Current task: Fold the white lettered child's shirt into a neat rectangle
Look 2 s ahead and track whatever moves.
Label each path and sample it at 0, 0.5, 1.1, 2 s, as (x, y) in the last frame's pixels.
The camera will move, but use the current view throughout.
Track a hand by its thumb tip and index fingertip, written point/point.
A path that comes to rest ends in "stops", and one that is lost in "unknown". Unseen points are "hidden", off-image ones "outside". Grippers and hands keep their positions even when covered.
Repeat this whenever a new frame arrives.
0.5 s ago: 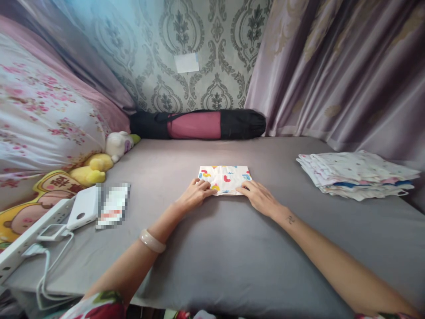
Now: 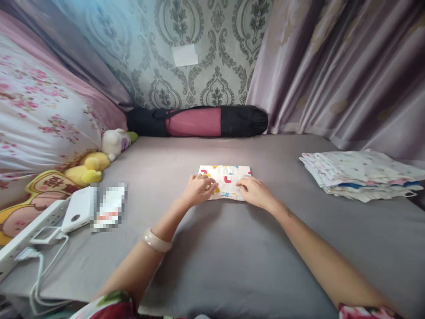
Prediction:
left hand: (215, 185)/(216, 187) (225, 178)/(223, 170) (223, 175)/(223, 168) (217, 175)/(211, 167)
right hand: (243, 187)/(234, 186) (227, 180)/(226, 170) (226, 177)/(224, 168) (229, 177)/(233, 168)

